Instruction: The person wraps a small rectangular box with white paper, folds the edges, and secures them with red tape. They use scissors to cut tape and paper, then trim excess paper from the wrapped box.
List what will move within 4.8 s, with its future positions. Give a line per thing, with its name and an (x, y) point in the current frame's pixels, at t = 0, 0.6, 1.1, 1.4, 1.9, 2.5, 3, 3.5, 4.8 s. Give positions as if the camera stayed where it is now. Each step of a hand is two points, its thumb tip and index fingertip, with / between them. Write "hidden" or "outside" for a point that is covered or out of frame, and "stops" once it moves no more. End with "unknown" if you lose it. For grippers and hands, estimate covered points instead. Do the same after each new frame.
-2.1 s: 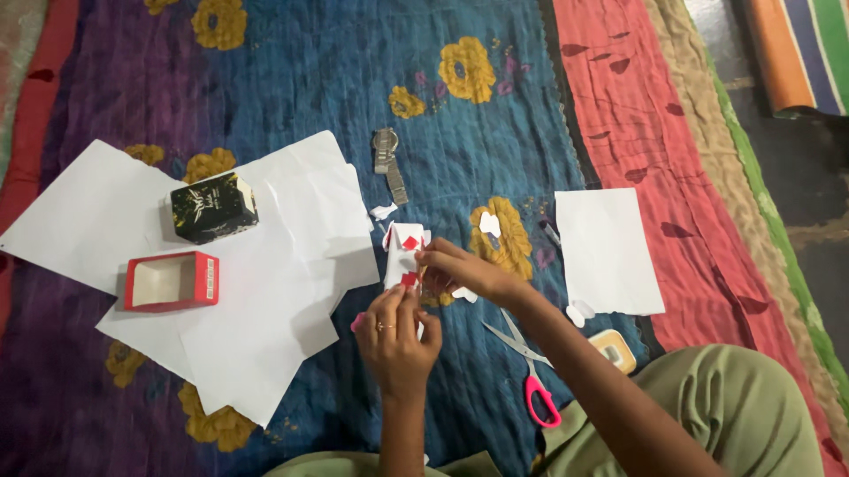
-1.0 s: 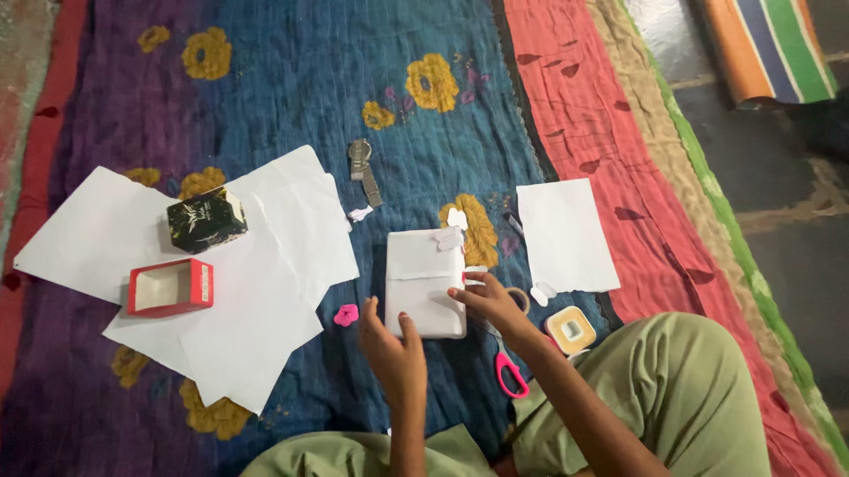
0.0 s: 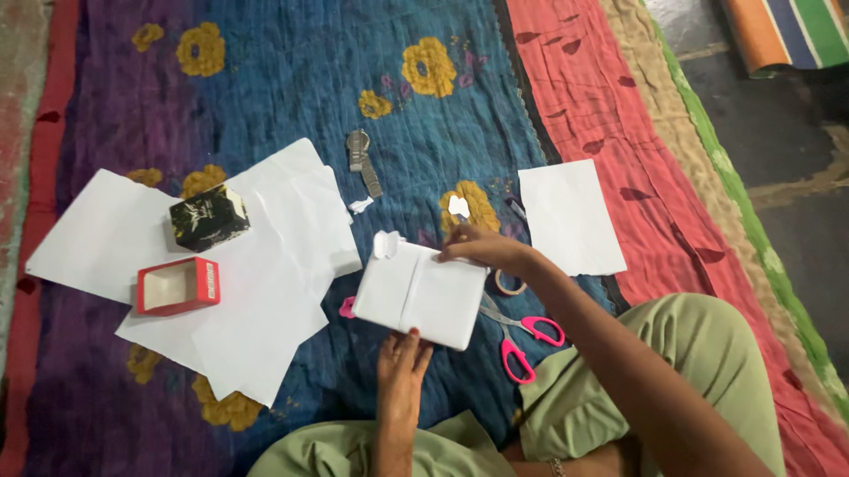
box wrapped in white paper: (421, 293) (393, 280) (398, 281) (399, 277) (372, 274) stops
pink-handled scissors: (511, 330) (511, 330) (507, 335) (512, 335) (517, 336) (509, 331) (520, 349) (523, 354) (510, 357)
small white paper sheet: (570, 219) (570, 219) (570, 219) (570, 219) (570, 219) (571, 215) (530, 222) (419, 293) (409, 278)
left hand: (411, 338)/(404, 326) (396, 314)/(390, 306) (407, 312)/(401, 306) (408, 307)/(404, 307) (432, 320)/(422, 337) (575, 277)/(552, 243) (519, 259)/(513, 252) (421, 340)/(411, 321) (425, 335)/(397, 308)
right hand: (443, 256)/(444, 247) (499, 329)/(496, 294) (516, 363)/(521, 330) (522, 372)/(519, 322) (527, 361)/(522, 331) (520, 349)/(515, 328) (521, 360)/(516, 342) (531, 363)/(518, 330) (508, 360)/(505, 332)

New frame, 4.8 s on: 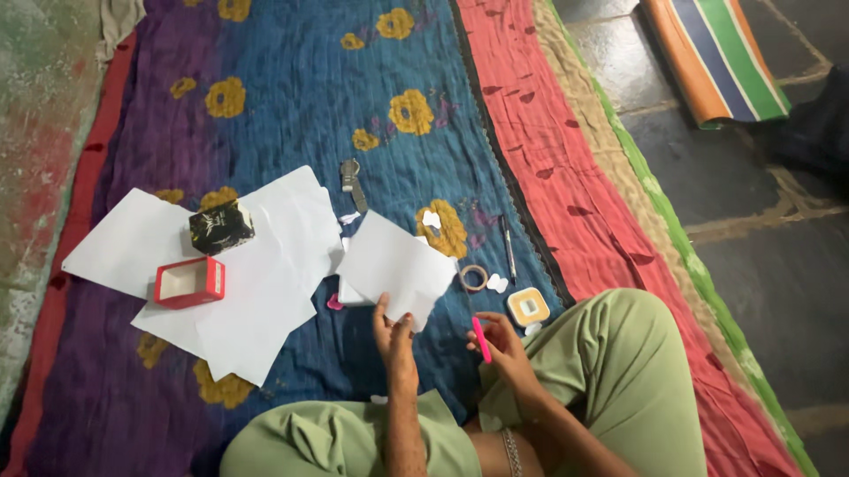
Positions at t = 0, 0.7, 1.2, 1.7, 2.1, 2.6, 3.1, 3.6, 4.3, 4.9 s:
pink-handled scissors: (478, 329) (481, 326) (471, 334) (453, 341) (466, 350) (464, 349) (460, 340) stops
small white paper sheet: (397, 269) (423, 269) (423, 256) (416, 254) (413, 251) (411, 250) (434, 252) (430, 254) stops
left hand: (408, 317)/(386, 297) (407, 308)/(395, 299) (413, 308)/(402, 296) (412, 305)/(402, 289) (413, 307)/(400, 286) (410, 308)/(398, 288) (431, 313)/(421, 290) (432, 313)/(418, 290) (433, 315)/(418, 291) (426, 310)/(418, 293)
right hand: (478, 337)/(477, 316) (480, 331)/(481, 313) (474, 335)/(466, 322) (461, 358)/(455, 342) (476, 365)/(469, 355) (475, 360)/(472, 358) (470, 353)/(467, 350) stops

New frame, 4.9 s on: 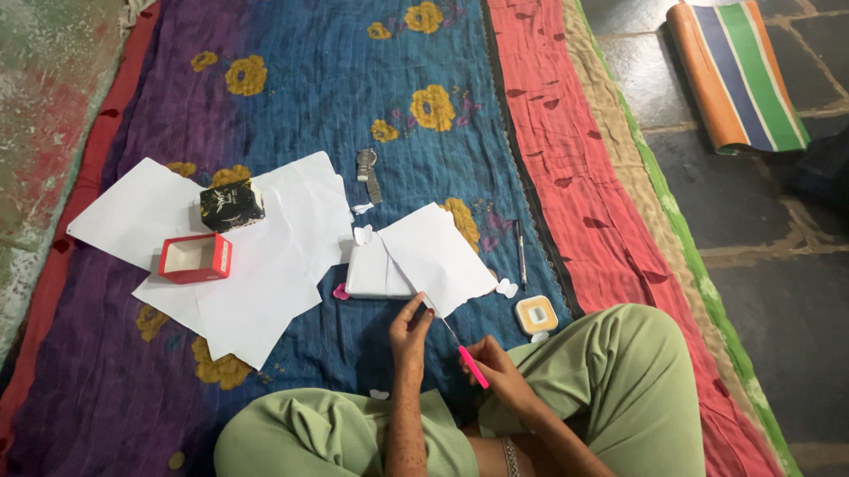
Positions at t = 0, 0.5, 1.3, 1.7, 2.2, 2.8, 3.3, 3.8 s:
small white paper sheet: (436, 258) (438, 257) (445, 257) (445, 259) (448, 261) (447, 262) (454, 267) (456, 276)
left hand: (431, 312)/(424, 295) (432, 311)/(425, 292) (437, 311)/(429, 290) (439, 312)/(428, 287) (441, 315)/(428, 286) (445, 317)/(426, 284) (452, 323)/(431, 286) (451, 331)/(430, 290)

